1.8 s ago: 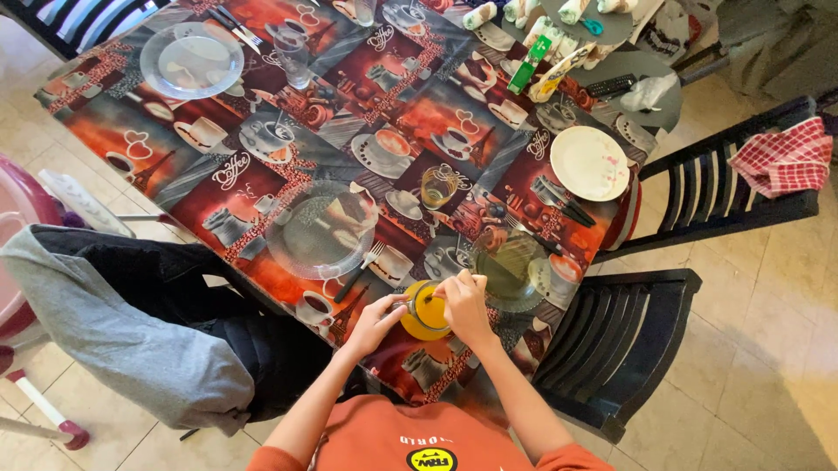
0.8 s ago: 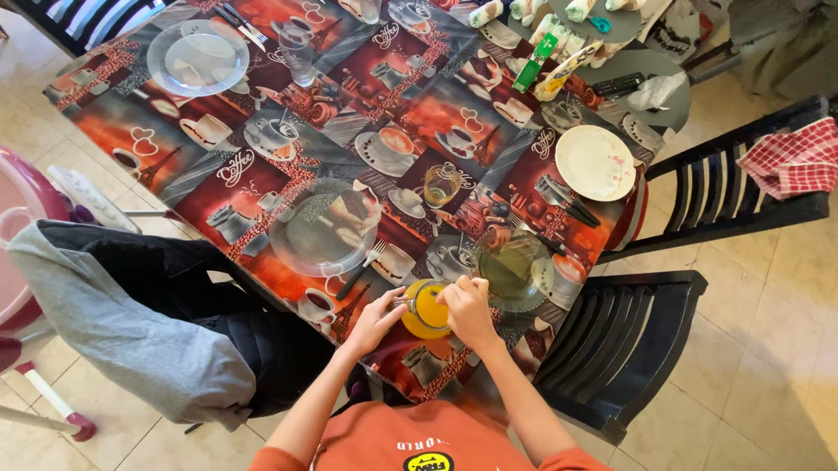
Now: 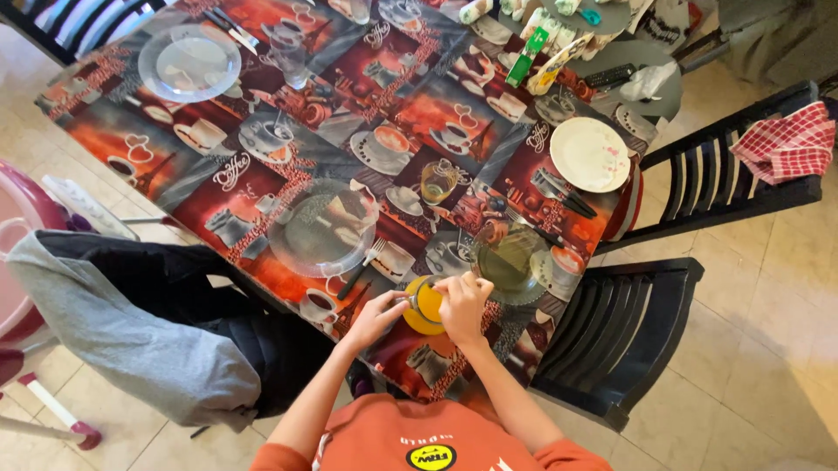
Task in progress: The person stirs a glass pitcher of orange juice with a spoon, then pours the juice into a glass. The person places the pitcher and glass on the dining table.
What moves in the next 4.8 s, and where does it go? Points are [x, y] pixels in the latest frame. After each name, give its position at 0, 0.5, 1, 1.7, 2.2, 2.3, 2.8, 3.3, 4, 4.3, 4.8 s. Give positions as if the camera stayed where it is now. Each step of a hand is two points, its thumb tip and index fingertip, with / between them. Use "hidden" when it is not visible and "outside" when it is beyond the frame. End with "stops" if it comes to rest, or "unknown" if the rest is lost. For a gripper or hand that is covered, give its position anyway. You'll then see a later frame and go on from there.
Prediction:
dark-handled spoon: [436, 289] [443, 305] [435, 287] [431, 288] [432, 296] [432, 290] [433, 311] [422, 297] [426, 309] [439, 291] [440, 310]
right hand: [433, 281]/[438, 289] [437, 293]/[444, 298] [440, 282]/[440, 292] [431, 284]/[436, 292] [429, 286]/[439, 294] [431, 283]/[438, 291] [427, 296]/[436, 300] [423, 293]/[430, 300] [427, 300]/[432, 307] [443, 280]/[442, 288] [435, 298]/[442, 300]

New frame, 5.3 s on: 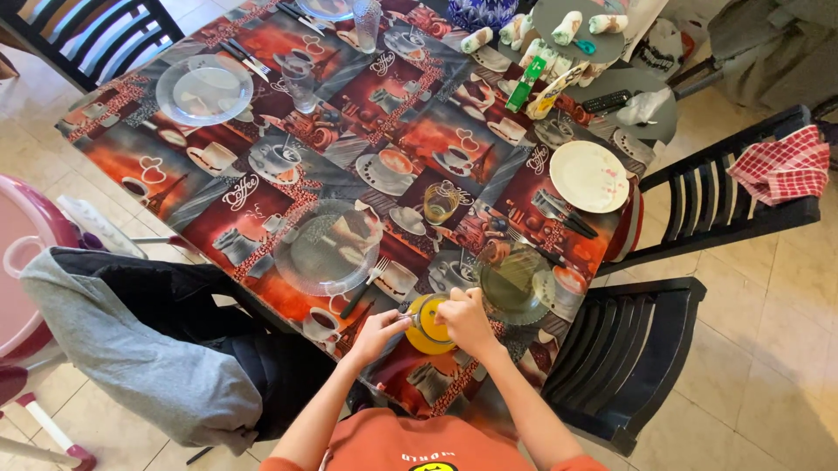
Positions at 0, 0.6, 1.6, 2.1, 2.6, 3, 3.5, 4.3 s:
right hand: [432, 316]/[442, 319] [443, 303]/[440, 311] [444, 309]/[454, 316] [446, 304]/[453, 312] [439, 305]/[445, 314] [428, 319]/[436, 326] [435, 317]/[445, 319] [420, 318]/[427, 321]

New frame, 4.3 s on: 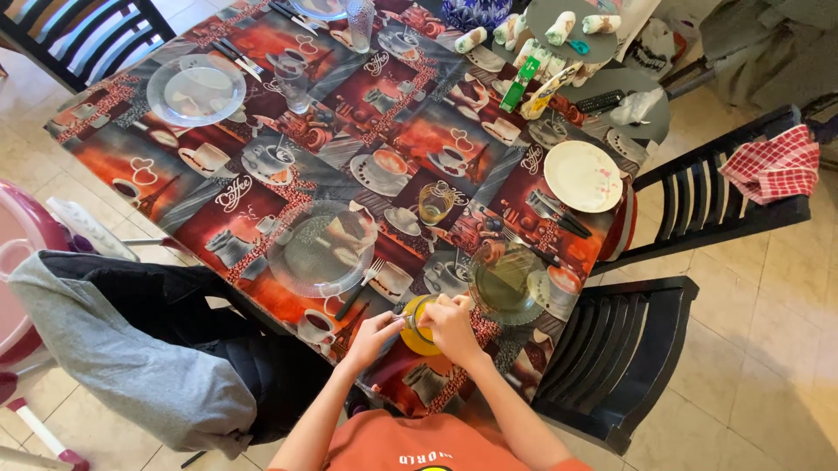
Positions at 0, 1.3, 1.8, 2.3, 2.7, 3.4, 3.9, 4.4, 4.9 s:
dark-handled spoon: [420, 323] [432, 323] [431, 331] [439, 311] [425, 322] [424, 321] [432, 332] [443, 332] [425, 315]
right hand: [417, 321]/[424, 324] [432, 312]/[438, 319] [427, 322]/[435, 323] [435, 305]/[443, 313] [427, 312]/[438, 318] [427, 309]/[432, 315] [430, 325]/[437, 318] [460, 326]/[454, 318] [444, 316]/[443, 313]

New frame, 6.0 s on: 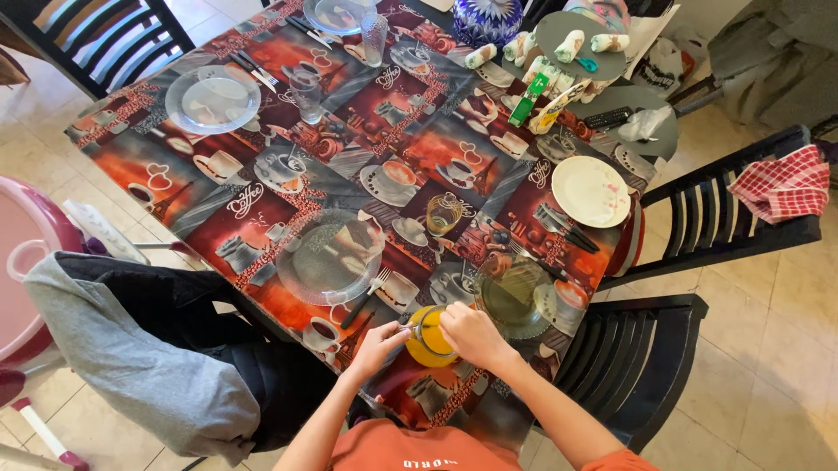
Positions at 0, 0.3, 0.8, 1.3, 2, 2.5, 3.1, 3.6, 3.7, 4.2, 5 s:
dark-handled spoon: [437, 324] [451, 343] [444, 327] [437, 311] [443, 323] [448, 333] [432, 337] [431, 325] [426, 334] hidden hidden
left hand: [410, 334]/[407, 341] [410, 333]/[407, 341] [409, 333]/[405, 341] [408, 332]/[404, 340] [408, 336]/[405, 341] [409, 334]/[404, 341] [406, 330]/[400, 335] [402, 338]/[401, 338] [403, 337]/[404, 338] [385, 324]/[384, 324] [398, 336]/[385, 340]

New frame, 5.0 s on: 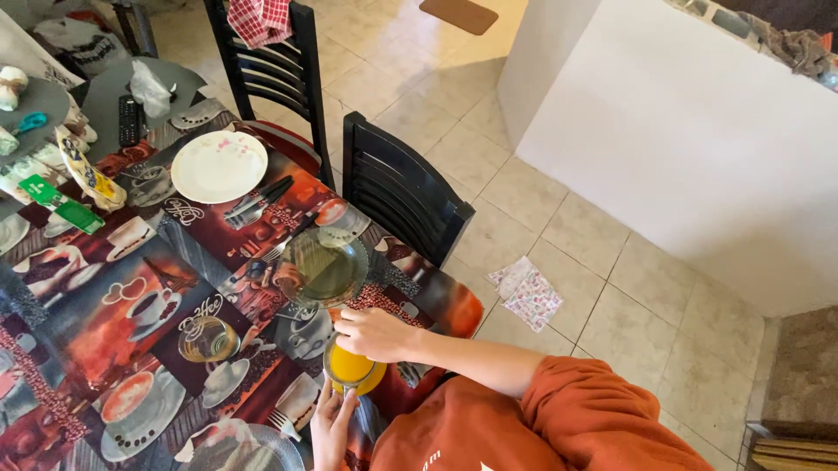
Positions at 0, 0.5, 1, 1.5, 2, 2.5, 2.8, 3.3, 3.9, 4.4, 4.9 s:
dark-handled spoon: hidden [349, 369] [354, 372] [359, 375] [359, 376] [359, 377] [359, 378] [336, 377] hidden hidden [365, 361]
left hand: [353, 396]/[355, 410] [347, 398]/[348, 413] [351, 400]/[357, 406] [353, 403]/[344, 388] [350, 384]/[341, 384] [354, 393]/[347, 391] [354, 392]/[358, 390] [358, 396]/[361, 395] [360, 396]/[365, 399] [364, 392]/[365, 391] [359, 389]/[365, 390]
right hand: [350, 342]/[355, 340] [352, 364]/[351, 364] [339, 347]/[340, 344] [360, 371]/[361, 369] [350, 373]/[356, 369] [365, 340]/[362, 352] [358, 360]/[361, 368] [342, 368]/[342, 377] [358, 363]/[362, 359] [345, 383]/[353, 380] [341, 361]/[346, 359]

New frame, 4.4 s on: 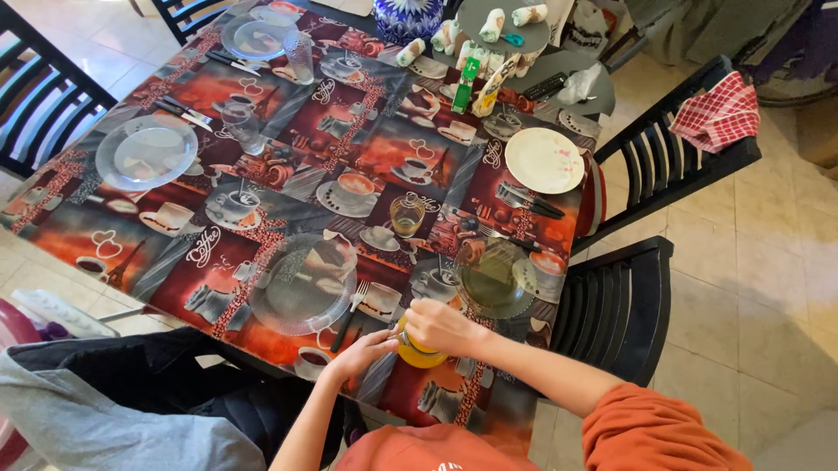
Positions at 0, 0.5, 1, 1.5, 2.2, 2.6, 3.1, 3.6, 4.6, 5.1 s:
dark-handled spoon: hidden [435, 333] [418, 331] [404, 330] [406, 333] hidden hidden hidden hidden [415, 337]
left hand: [401, 343]/[399, 345] [404, 338]/[402, 344] [391, 340]/[385, 348] [386, 341]/[382, 352] [384, 338]/[391, 338] [396, 337]/[394, 337] [401, 335]/[399, 337] [398, 339]/[394, 350] [388, 342]/[386, 350] [388, 337]/[387, 345]
right hand: [411, 322]/[416, 328] [428, 311]/[431, 315] [422, 311]/[427, 316] [431, 327]/[418, 323] [415, 329]/[415, 326] [428, 321]/[423, 323] [423, 319]/[415, 316] [429, 330]/[419, 326] [427, 318]/[420, 314] [419, 327]/[420, 335]

